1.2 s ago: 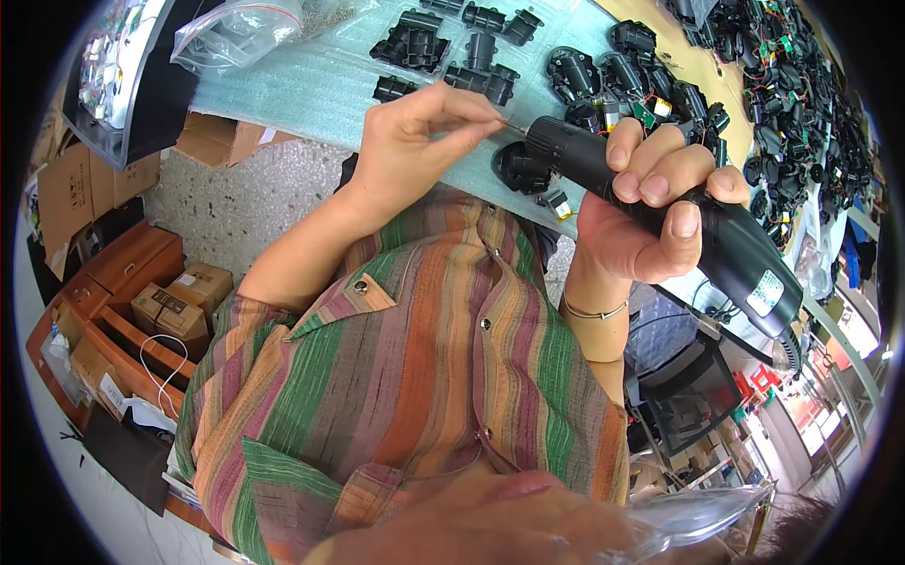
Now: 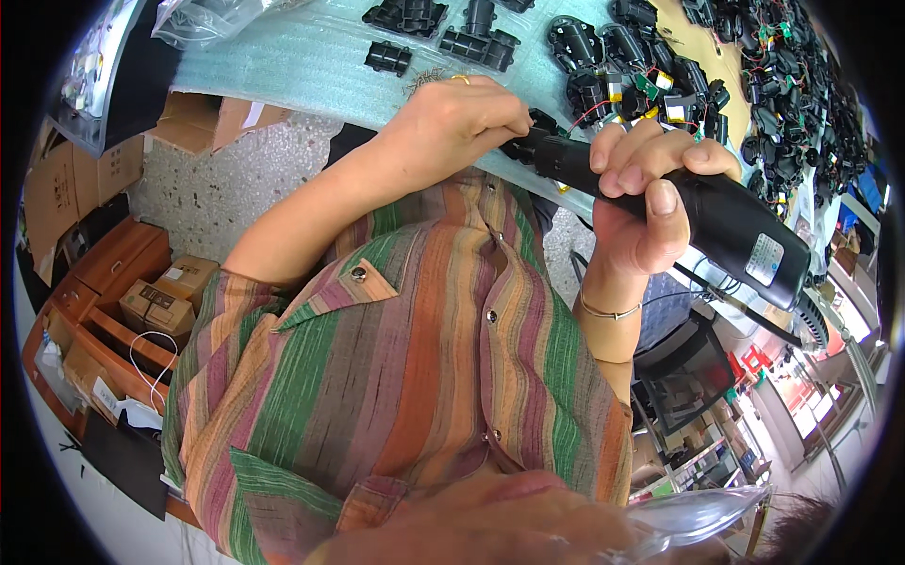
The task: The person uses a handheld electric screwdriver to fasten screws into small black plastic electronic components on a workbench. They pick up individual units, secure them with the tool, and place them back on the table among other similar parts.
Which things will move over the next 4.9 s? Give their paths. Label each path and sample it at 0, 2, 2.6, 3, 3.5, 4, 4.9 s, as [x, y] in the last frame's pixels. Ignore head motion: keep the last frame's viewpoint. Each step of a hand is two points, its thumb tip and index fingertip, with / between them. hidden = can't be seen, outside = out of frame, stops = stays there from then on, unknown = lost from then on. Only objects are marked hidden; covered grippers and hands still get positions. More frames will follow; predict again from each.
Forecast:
black electric screwdriver: [679, 206] [651, 207] [651, 203] [653, 198] [732, 265] [765, 277] [813, 290]
black plastic electronic unit: [532, 138] [529, 135] [529, 135] [534, 138] [565, 147] [569, 152] hidden
left hand: [513, 133]/[516, 128] [519, 128]/[515, 121] [521, 130]/[517, 120] [524, 133]/[520, 124] [537, 143]/[542, 140] [533, 167]/[538, 167] unknown
right hand: [662, 194]/[708, 154] [633, 193]/[690, 165] [610, 169]/[672, 149] [598, 145]/[658, 140] [701, 235]/[737, 216] [760, 255]/[774, 244] [814, 277]/[814, 268]

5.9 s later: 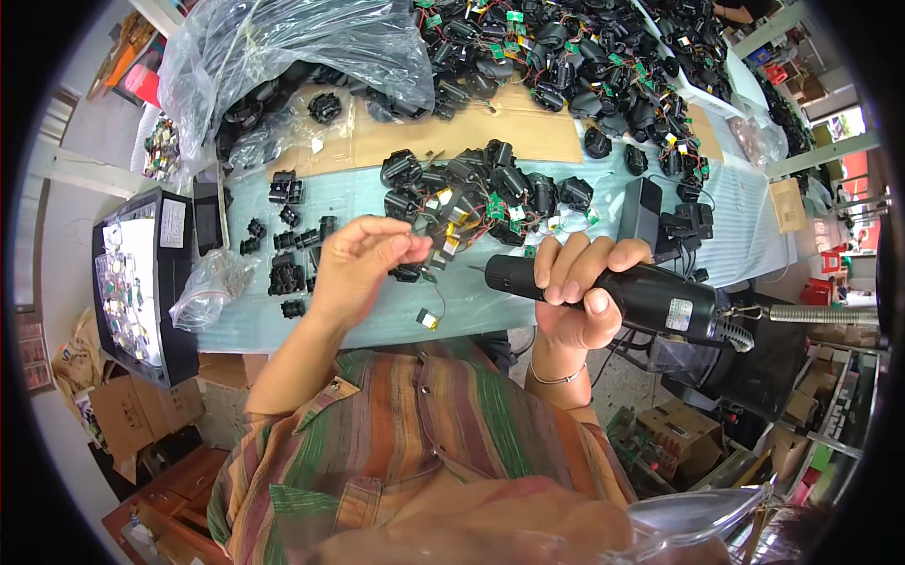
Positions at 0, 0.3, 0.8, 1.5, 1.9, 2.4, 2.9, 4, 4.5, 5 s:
black electric screwdriver: [611, 292] [550, 315] [513, 299] [527, 305] [506, 303] [539, 278] [493, 275] [440, 260] [423, 266] [427, 250]
black plastic electronic unit: [409, 266] [409, 266] [409, 266] [409, 266] [409, 266] [410, 259] [420, 289] [417, 291] [411, 290] [404, 292]
left hand: [402, 239]/[404, 236] [398, 283]/[395, 275] [388, 283]/[387, 267] [403, 284]/[403, 270] [408, 282]/[407, 268] [389, 280]/[385, 251] [402, 316]/[402, 294] [402, 324]/[412, 303] stops
right hand: [599, 300]/[620, 259] [545, 320]/[568, 273] [499, 300]/[526, 253] [513, 307]/[531, 263] [492, 310]/[511, 257] [560, 274]/[577, 227] [486, 272]/[503, 222] [405, 254]/[432, 225] [388, 261]/[413, 235] [401, 238]/[424, 208]

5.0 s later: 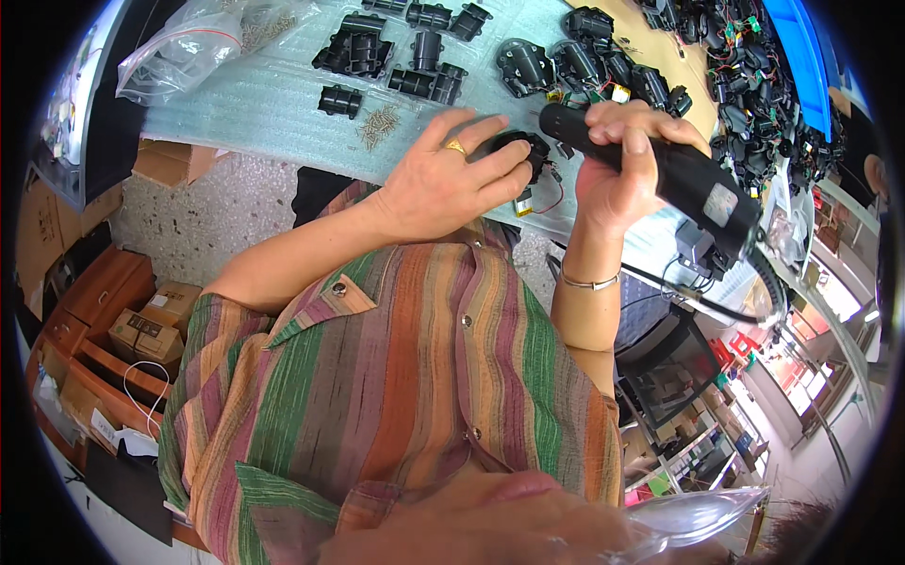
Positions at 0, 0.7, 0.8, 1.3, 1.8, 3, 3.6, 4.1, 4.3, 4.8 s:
black electric screwdriver: [656, 167] [685, 245] [687, 249] [688, 252] [687, 253] [635, 227] [684, 260] [725, 283] [735, 282] [753, 287]
black plastic electronic unit: [519, 155] [529, 163] [529, 163] [529, 163] [529, 163] [521, 154] [525, 159] [584, 128] [624, 111] hidden
left hand: [495, 188]/[518, 169] [521, 151]/[526, 137] [520, 153]/[524, 139] [518, 158]/[524, 147] [521, 180]/[532, 159] [502, 180]/[512, 150] [507, 177]/[517, 145] [554, 148]/[557, 98] [584, 131]/[604, 83] unknown
right hand: [638, 130]/[679, 125] [706, 250]/[746, 224] [709, 255]/[750, 229] [690, 252]/[739, 221] [693, 252]/[737, 213] [594, 181]/[645, 177] [700, 254]/[743, 231] [739, 286]/[768, 266] [744, 285]/[771, 264] [753, 279]/[765, 263]

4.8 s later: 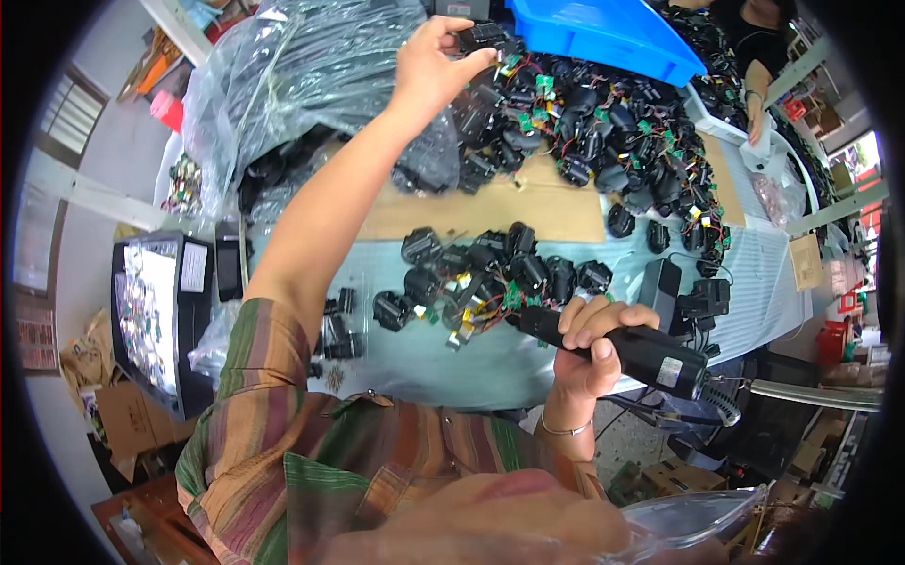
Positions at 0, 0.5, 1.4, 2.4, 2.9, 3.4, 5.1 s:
black electric screwdriver: [622, 349] [614, 359] [550, 408] [356, 384] [379, 386] [397, 384] [404, 394]
black plastic electronic unit: [420, 246] [420, 246] [401, 382] stops
left hand: [485, 52]/[465, 27] [456, 201]/[474, 178] [400, 392]/[396, 367] [344, 387]/[334, 377] [358, 377]/[348, 368] [362, 374]/[356, 367] [370, 376]/[363, 371]
right hand: [605, 346]/[632, 313] [608, 354]/[633, 321] [573, 411]/[592, 369] [337, 385]/[346, 346] [371, 383]/[382, 343] [386, 379]/[399, 339] [396, 394]/[413, 355]

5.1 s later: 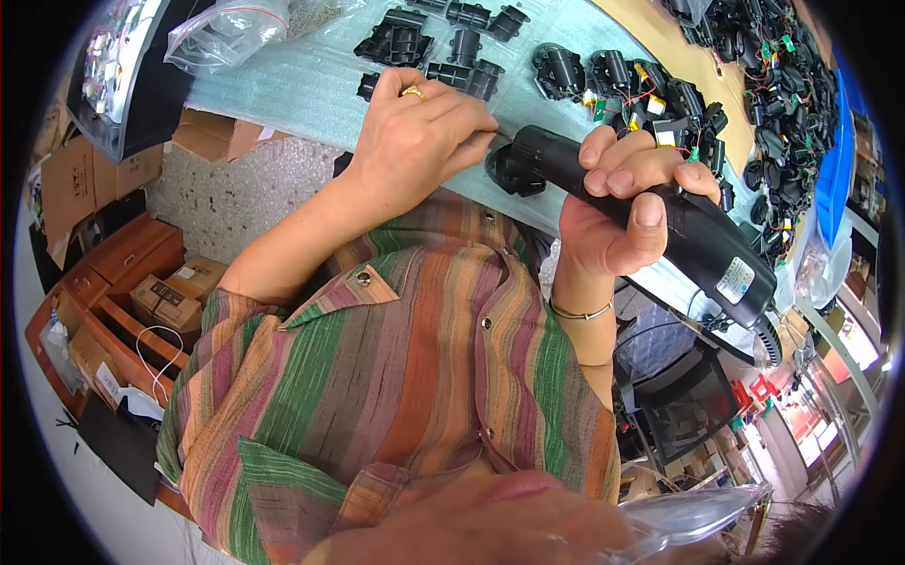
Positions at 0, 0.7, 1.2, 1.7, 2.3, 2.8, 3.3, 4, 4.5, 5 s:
black electric screwdriver: [653, 212] [686, 227] [680, 213] [688, 224] [685, 230] [678, 206] [671, 201] [652, 201] [678, 249] [670, 244]
left hand: [481, 139]/[482, 126] [489, 156]/[499, 147] [494, 193]/[515, 178] [512, 167]/[511, 162] [508, 170]/[512, 165] [503, 188]/[503, 182] [501, 188]/[503, 184] [502, 195]/[504, 186] [516, 166]/[510, 154] [519, 161]/[511, 150]
right hand: [655, 206]/[702, 173] [681, 215]/[726, 179] [671, 185]/[708, 156] [710, 220]/[739, 178] [681, 215]/[724, 177] [670, 180]/[705, 150] [656, 174]/[697, 146] [586, 154]/[657, 144] [680, 247]/[730, 211] [665, 240]/[719, 204]

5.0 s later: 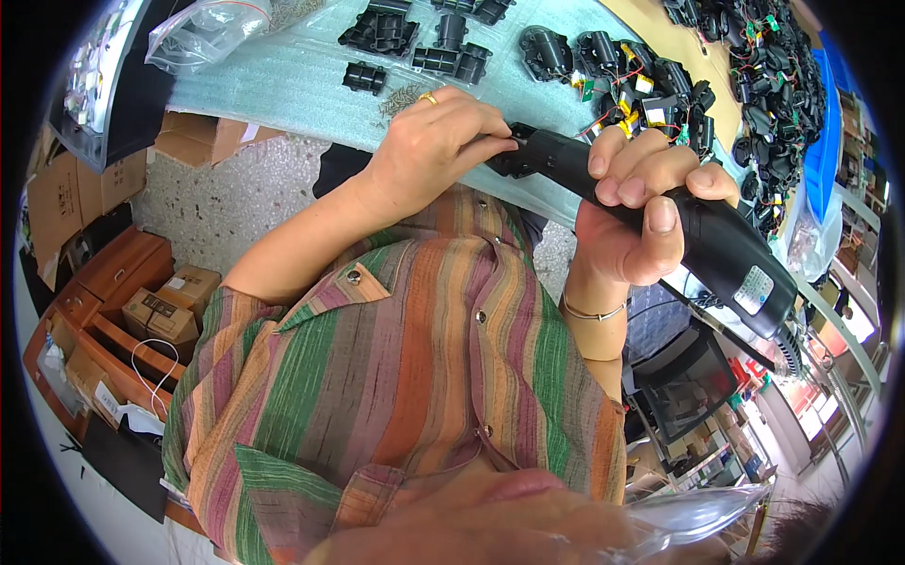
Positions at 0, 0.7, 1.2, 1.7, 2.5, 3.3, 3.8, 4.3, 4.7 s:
black electric screwdriver: [670, 218] [672, 218] [670, 214] [659, 228] [639, 231] [631, 219] [627, 209] [626, 214] [737, 278]
black plastic electronic unit: [512, 151] [512, 151] [512, 151] [518, 147] [513, 146] [514, 145] [517, 145] [518, 144] [534, 159]
left hand: [508, 145]/[499, 134] [507, 144]/[500, 130] [502, 146]/[495, 132] [491, 165]/[488, 157] [481, 157]/[493, 150] [482, 166]/[481, 159] [490, 173]/[487, 166] [492, 171]/[487, 165] [497, 177]/[491, 175]
right hand: [666, 213]/[716, 176] [671, 211]/[719, 177] [660, 203]/[707, 171] [633, 211]/[685, 174] [598, 211]/[665, 176] [601, 206]/[658, 152] [582, 180]/[646, 157] [581, 181]/[641, 159] [756, 276]/[781, 261]

